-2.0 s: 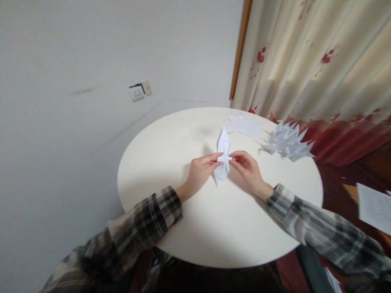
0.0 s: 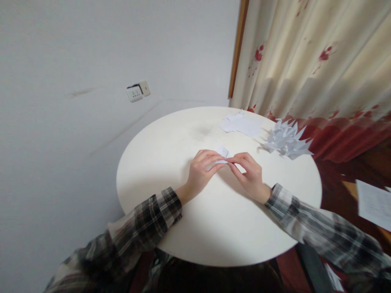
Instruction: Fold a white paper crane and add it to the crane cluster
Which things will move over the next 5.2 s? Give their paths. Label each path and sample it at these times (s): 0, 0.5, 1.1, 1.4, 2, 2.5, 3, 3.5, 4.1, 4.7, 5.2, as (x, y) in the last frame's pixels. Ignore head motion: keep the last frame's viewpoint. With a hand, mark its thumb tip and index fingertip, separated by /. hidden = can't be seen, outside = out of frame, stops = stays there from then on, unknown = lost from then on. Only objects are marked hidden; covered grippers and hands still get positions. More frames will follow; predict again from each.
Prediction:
white origami paper crane: (224, 157) (223, 159) (222, 171) (222, 174) (222, 160) (220, 162) (225, 172) (228, 176) (229, 176) (231, 171) (230, 171)
left hand: (225, 164)/(225, 160) (225, 164)/(225, 163) (222, 162)/(223, 163) (224, 162)/(218, 170) (221, 160)/(215, 158) (222, 159)/(220, 158) (231, 176)/(232, 167) (231, 179)/(233, 167) (233, 178)/(234, 169) (234, 180)/(231, 186) (232, 177)/(227, 188)
right hand: (232, 164)/(226, 161) (232, 165)/(227, 162) (231, 161)/(231, 162) (229, 161)/(230, 165) (232, 162)/(235, 162) (220, 176)/(221, 175) (228, 164)/(231, 165) (226, 166)/(228, 166) (227, 165)/(229, 165) (231, 158)/(235, 160) (232, 157)/(235, 160)

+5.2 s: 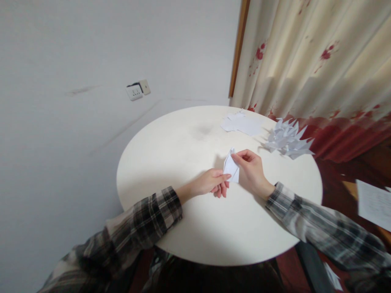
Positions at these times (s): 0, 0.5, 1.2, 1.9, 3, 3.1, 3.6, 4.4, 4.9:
white origami paper crane: (231, 168) (224, 155) (220, 161) (217, 167) (228, 153) (228, 153) (233, 151) (228, 155) (228, 155)
left hand: (232, 175)/(227, 186) (225, 163)/(224, 176) (225, 161)/(224, 164) (217, 154)/(222, 158) (222, 165)/(216, 169) (222, 165)/(217, 169) (222, 165)/(225, 168) (226, 168)/(227, 173) (226, 165)/(220, 162)
right hand: (233, 155)/(236, 158) (232, 161)/(232, 177) (223, 167)/(233, 180) (221, 175)/(232, 184) (224, 162)/(226, 177) (224, 163)/(226, 178) (230, 161)/(230, 174) (228, 163)/(230, 181) (228, 165)/(230, 182)

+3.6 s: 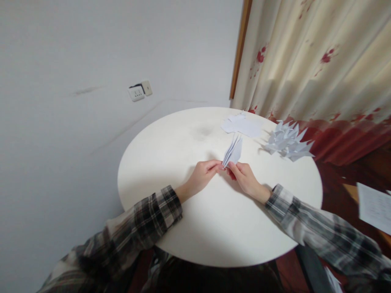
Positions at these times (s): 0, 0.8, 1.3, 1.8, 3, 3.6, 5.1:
white origami paper crane: (233, 153) (228, 157) (228, 157) (225, 156) (228, 167) (229, 166) (227, 164)
left hand: (222, 167)/(225, 170) (225, 170)/(226, 175) (225, 167)/(219, 163) (224, 169)/(227, 169) (226, 176)/(224, 177) (223, 173)/(220, 177) (225, 171)/(227, 174)
right hand: (229, 162)/(230, 176) (227, 165)/(230, 183) (228, 167)/(230, 184) (226, 168)/(229, 185) (232, 159)/(236, 166) (223, 170)/(226, 169) (226, 165)/(225, 165)

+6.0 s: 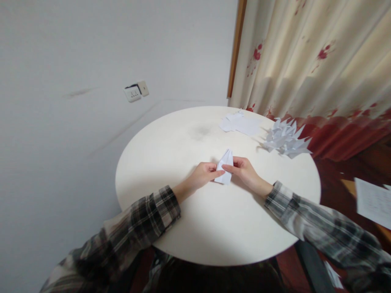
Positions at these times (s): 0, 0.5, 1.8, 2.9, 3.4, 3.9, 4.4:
white origami paper crane: (224, 168) (224, 167) (228, 160) (229, 161) (228, 159) (229, 158) (223, 175)
left hand: (225, 173)/(225, 175) (224, 172)/(223, 176) (224, 168)/(225, 175) (225, 171)/(226, 175) (225, 170)/(224, 171) (223, 168)/(219, 172) (211, 167)/(218, 167)
right hand: (223, 167)/(223, 167) (223, 167)/(222, 169) (228, 158)/(227, 159) (229, 159)/(228, 160) (229, 157)/(228, 157) (224, 164)/(224, 162) (230, 177)/(224, 178)

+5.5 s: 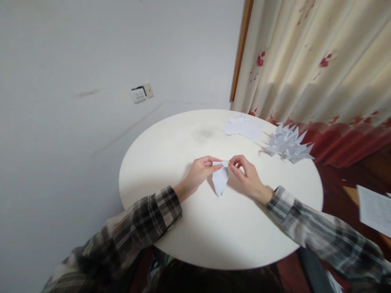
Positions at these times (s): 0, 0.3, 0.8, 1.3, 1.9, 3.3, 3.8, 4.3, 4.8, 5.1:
white origami paper crane: (220, 177) (222, 181) (223, 184) (219, 176) (227, 166) (227, 169) (224, 165) stops
left hand: (223, 167)/(221, 163) (226, 170)/(220, 163) (225, 164)/(221, 173) (221, 164)/(218, 170) (231, 176)/(228, 178) (227, 182)/(221, 178) (220, 165)/(216, 160) (218, 165)/(219, 163) stops
right hand: (231, 167)/(230, 166) (227, 166)/(233, 176) (226, 166)/(233, 176) (227, 173)/(225, 162) (228, 164)/(229, 169) (230, 172)/(230, 175) (227, 166)/(228, 161) (230, 163)/(231, 160) (229, 164)/(231, 165) (228, 165)/(229, 166)

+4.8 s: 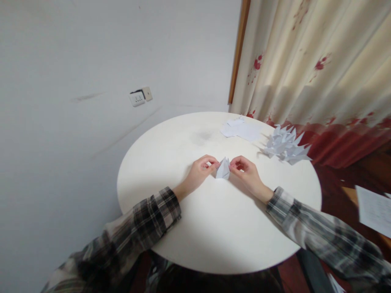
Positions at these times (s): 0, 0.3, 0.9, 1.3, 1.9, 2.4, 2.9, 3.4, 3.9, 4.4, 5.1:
left hand: (218, 164)/(218, 165) (218, 167)/(219, 165) (215, 164)/(213, 162) (222, 170)/(221, 163) (219, 168)/(220, 164) (217, 168)/(221, 166) (221, 174)/(221, 169) (221, 167)/(217, 167) (220, 167)/(218, 168) (216, 167)/(216, 168) (215, 170)/(213, 170)

